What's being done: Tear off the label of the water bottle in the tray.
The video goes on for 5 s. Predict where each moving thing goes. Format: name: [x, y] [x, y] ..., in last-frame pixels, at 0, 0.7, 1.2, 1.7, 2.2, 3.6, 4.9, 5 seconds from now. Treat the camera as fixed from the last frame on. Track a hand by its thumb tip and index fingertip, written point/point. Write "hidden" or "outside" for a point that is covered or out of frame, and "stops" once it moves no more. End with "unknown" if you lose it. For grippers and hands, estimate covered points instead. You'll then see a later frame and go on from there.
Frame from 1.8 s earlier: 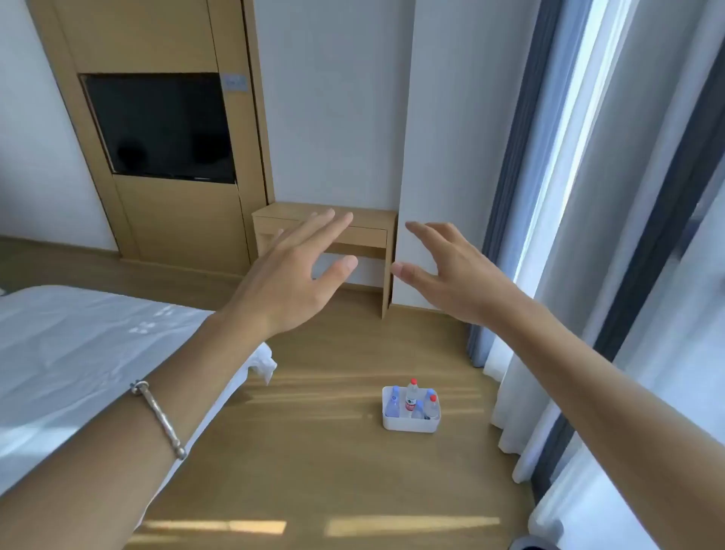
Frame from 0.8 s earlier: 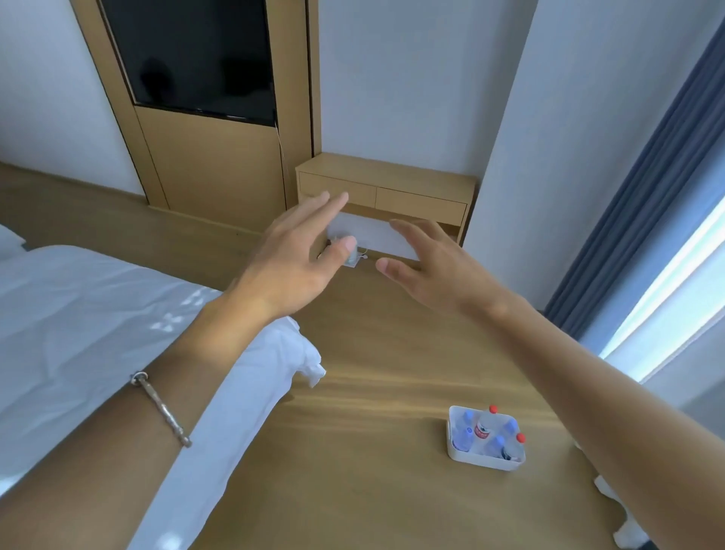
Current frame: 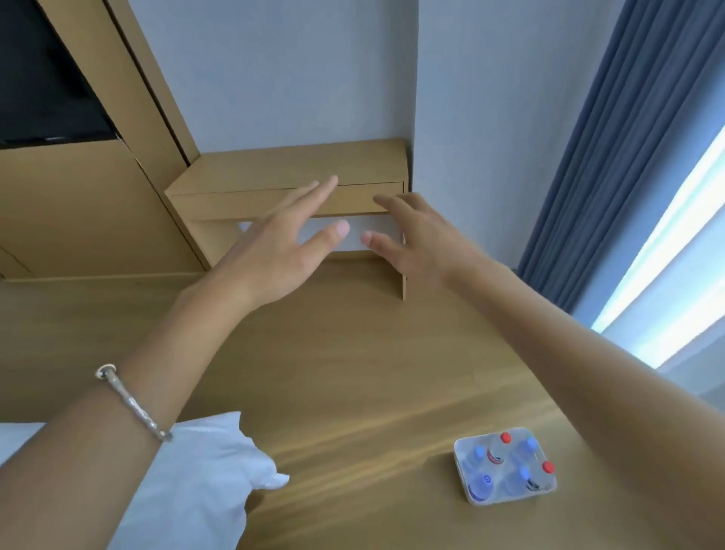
water bottle with purple logo cap: [481, 486] [481, 486] [481, 486] [481, 486] [481, 486] [503, 475] [537, 435] [536, 438]
colorful blue bottle label: hidden hidden hidden hidden hidden [477, 467] [522, 437] [523, 439]
left hand: [346, 217]/[343, 167] [538, 223]/[558, 209] [562, 376]/[582, 370] [520, 441]/[537, 436] [529, 443]/[546, 439] [484, 473]/[513, 466] [545, 431]/[551, 428] [542, 439]/[548, 432]
right hand: [362, 229]/[374, 190] [547, 240]/[578, 238] [566, 394]/[591, 398] [517, 437]/[536, 440] [520, 434]/[540, 435] [499, 457]/[501, 461] [534, 430]/[538, 426] [535, 439]/[543, 431]

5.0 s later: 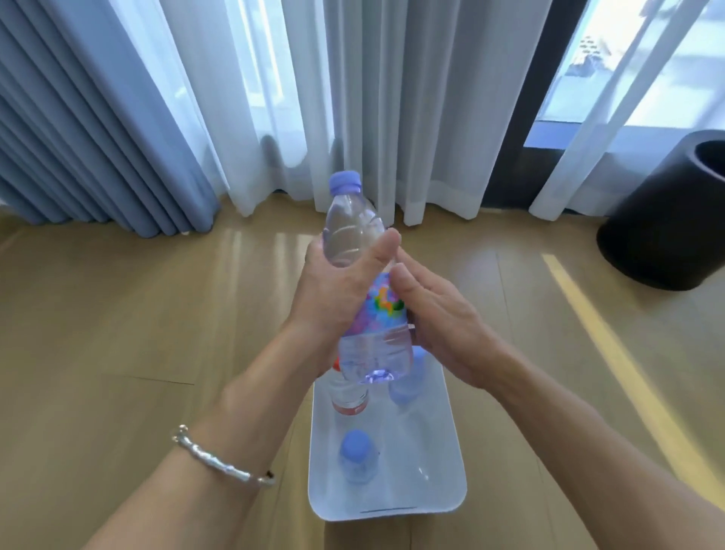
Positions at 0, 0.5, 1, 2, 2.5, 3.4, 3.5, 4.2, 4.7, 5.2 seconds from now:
water bottle with purple logo cap: [365, 280] [353, 267] [380, 268] [404, 275] [417, 275] [410, 282] [401, 289] [354, 278] [366, 290] [377, 288]
colorful blue bottle label: [376, 303] [353, 305] [388, 302] [395, 312] [402, 308] [422, 337] [419, 355] [420, 366] [405, 494] [405, 494]
left hand: [405, 234]/[369, 234] [352, 229]/[373, 230] [413, 287]/[371, 229] [398, 290]/[398, 242] [377, 270]/[381, 274] [425, 307]/[407, 272] [436, 315]/[410, 268] [380, 268]/[366, 256] [399, 287]/[372, 261] [413, 296]/[374, 267]
right hand: [390, 263]/[367, 240] [346, 316]/[348, 251] [372, 315]/[396, 241] [399, 258]/[404, 248] [421, 253]/[420, 247] [402, 251]/[400, 248] [399, 245]/[391, 255] [376, 320]/[391, 308] [395, 343]/[402, 337] [387, 393]/[376, 361]

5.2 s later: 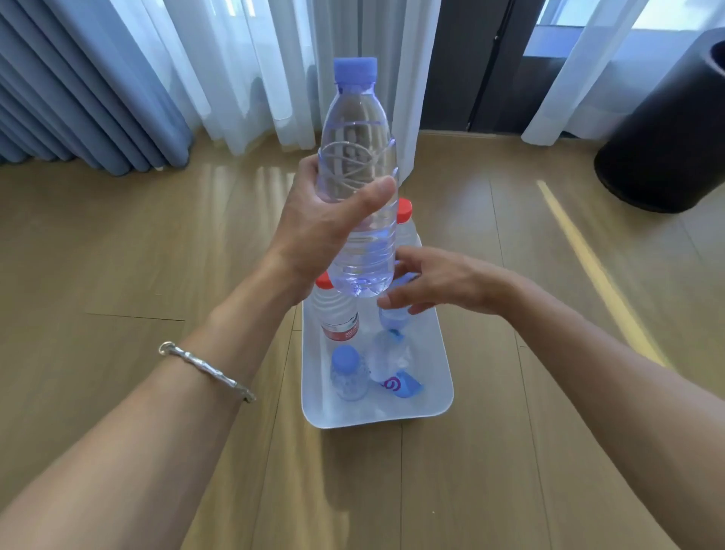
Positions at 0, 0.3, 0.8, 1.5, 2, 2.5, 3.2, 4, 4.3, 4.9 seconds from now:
water bottle with purple logo cap: [358, 181] [391, 212] [400, 315] [403, 319] [403, 341] [406, 353] stops
slim water bottle with blue cap: [349, 372] [349, 372] [349, 372] [349, 372] [349, 372] [349, 382] [349, 262] [360, 178] [333, 162] [314, 147]
clear printed bottle label: hidden hidden hidden hidden hidden hidden hidden [369, 240] [353, 226] [342, 214]
left hand: [397, 193]/[356, 169] [432, 232]/[395, 200] [395, 344]/[399, 292] [401, 325]/[383, 292] [382, 348]/[370, 325] [368, 385]/[351, 353] [357, 243]/[366, 229] [395, 166]/[388, 181] [377, 161]/[354, 162] [372, 142]/[321, 147]
right hand: [374, 303]/[363, 276] [386, 264]/[363, 206] [378, 326]/[378, 306] [380, 322]/[395, 303] [385, 349]/[395, 323] [397, 362]/[384, 327] [346, 311]/[334, 276] [385, 153]/[352, 180] [367, 168]/[344, 181] [338, 197]/[358, 204]

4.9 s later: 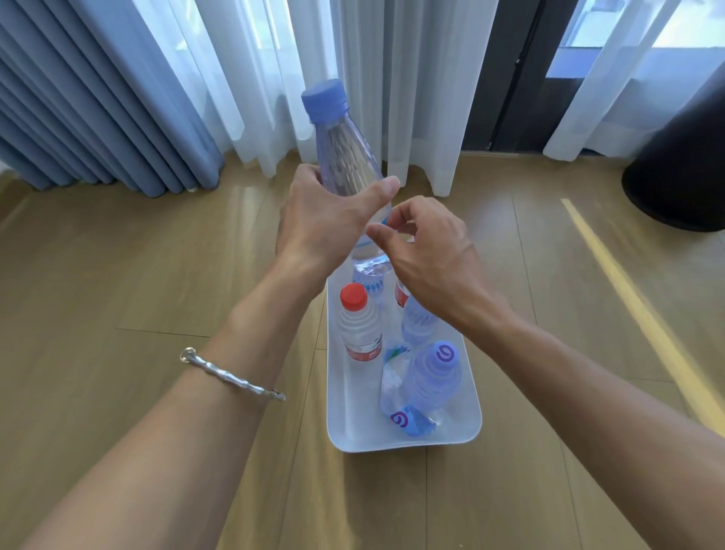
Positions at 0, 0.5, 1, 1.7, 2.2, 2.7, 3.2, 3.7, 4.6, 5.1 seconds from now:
slim water bottle with blue cap: [352, 181] [356, 187] [343, 183] [343, 192] [346, 192] [327, 180] [334, 189] [342, 194] [347, 208] [314, 198]
clear printed bottle label: [372, 239] [370, 243] [366, 235] [367, 242] [374, 248] [364, 239] [382, 255] [383, 262] [356, 276] [328, 278]
left hand: [403, 172]/[352, 175] [398, 188]/[365, 183] [380, 181]/[361, 170] [384, 178]/[339, 170] [398, 185]/[328, 146] [371, 188]/[326, 136] [377, 209]/[353, 141] [376, 208]/[342, 152] [398, 200]/[350, 137] [354, 179]/[339, 149]
right hand: [368, 223]/[387, 229] [376, 227]/[384, 239] [386, 224]/[388, 240] [361, 244]/[375, 246] [367, 245]/[385, 254] [373, 247]/[396, 250] [405, 265]/[426, 256] [409, 292]/[387, 260] [356, 271]/[380, 286] [338, 282]/[367, 292]

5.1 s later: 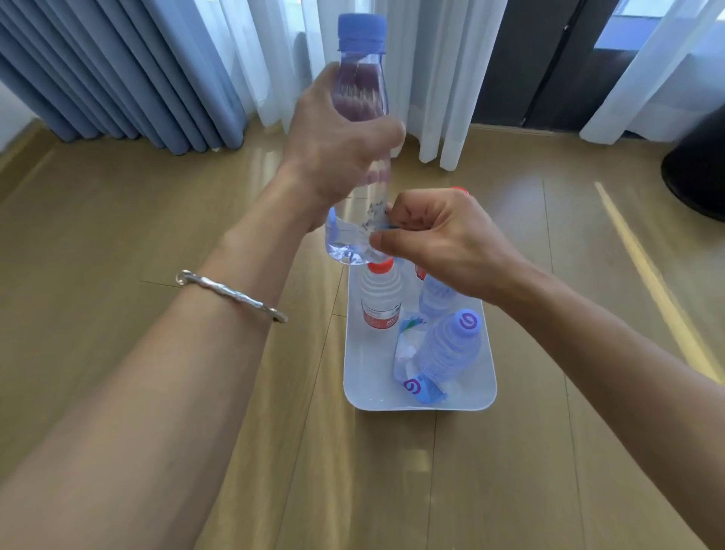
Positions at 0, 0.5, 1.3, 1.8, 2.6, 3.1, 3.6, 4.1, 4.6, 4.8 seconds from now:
slim water bottle with blue cap: [358, 145] [348, 150] [354, 138] [387, 145] [380, 171] [377, 181] [367, 170] [360, 183] [334, 190] [300, 146]
clear printed bottle label: [365, 230] [400, 245] [427, 236] [469, 238] [407, 248] [409, 262] [422, 272] [422, 272] [436, 269] [457, 243]
left hand: [398, 130]/[387, 94] [390, 148]/[392, 104] [386, 130]/[388, 92] [419, 126]/[415, 96] [421, 166]/[419, 132] [420, 172]/[417, 142] [389, 151]/[404, 124] [391, 148]/[410, 131] [373, 139]/[408, 131] [315, 118]/[327, 89]
right hand: [373, 237]/[404, 246] [418, 270]/[453, 251] [451, 274]/[451, 250] [518, 228]/[428, 228] [397, 261]/[430, 240] [399, 254]/[410, 262] [429, 281]/[442, 261] [442, 260]/[448, 261] [440, 277]/[464, 258] [453, 239]/[461, 241]

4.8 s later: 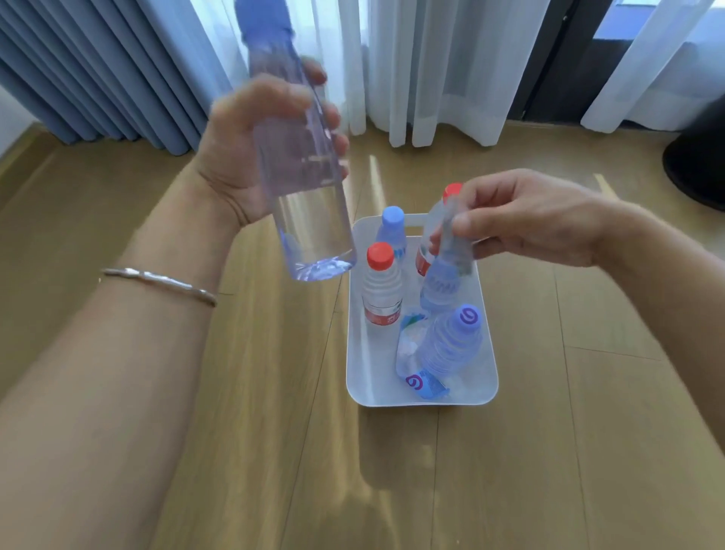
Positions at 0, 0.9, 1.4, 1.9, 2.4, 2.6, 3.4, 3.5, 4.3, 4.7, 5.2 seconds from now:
slim water bottle with blue cap: [298, 144] [344, 180] [356, 192] [357, 203] [392, 277] [391, 319] [376, 369] stops
clear printed bottle label: [455, 238] [369, 350] [374, 375] [368, 339] hidden hidden hidden hidden [377, 333] stops
water bottle with red cap and red label: [382, 285] [382, 285] [382, 285] [382, 285] [380, 283] [380, 283] [379, 282] [378, 281] [406, 228] [451, 156] [459, 142]
left hand: [312, 116]/[323, 87] [377, 163]/[380, 139] [393, 175]/[396, 151] [393, 193]/[393, 163] [422, 297]/[433, 270] [405, 328]/[424, 305] [382, 263]/[398, 240] [387, 271]/[398, 242] [428, 148]/[399, 175] [475, 192]/[439, 134] [469, 211]/[457, 140]
right hand: [452, 234]/[460, 236] [377, 343]/[367, 348] [374, 364]/[388, 369] [389, 358]/[375, 364] [364, 237]/[397, 233] [383, 273]/[403, 267] [356, 379]/[376, 350] [354, 374]/[382, 349] [382, 252]/[398, 200] [426, 147]/[452, 131] [449, 92]/[460, 105]

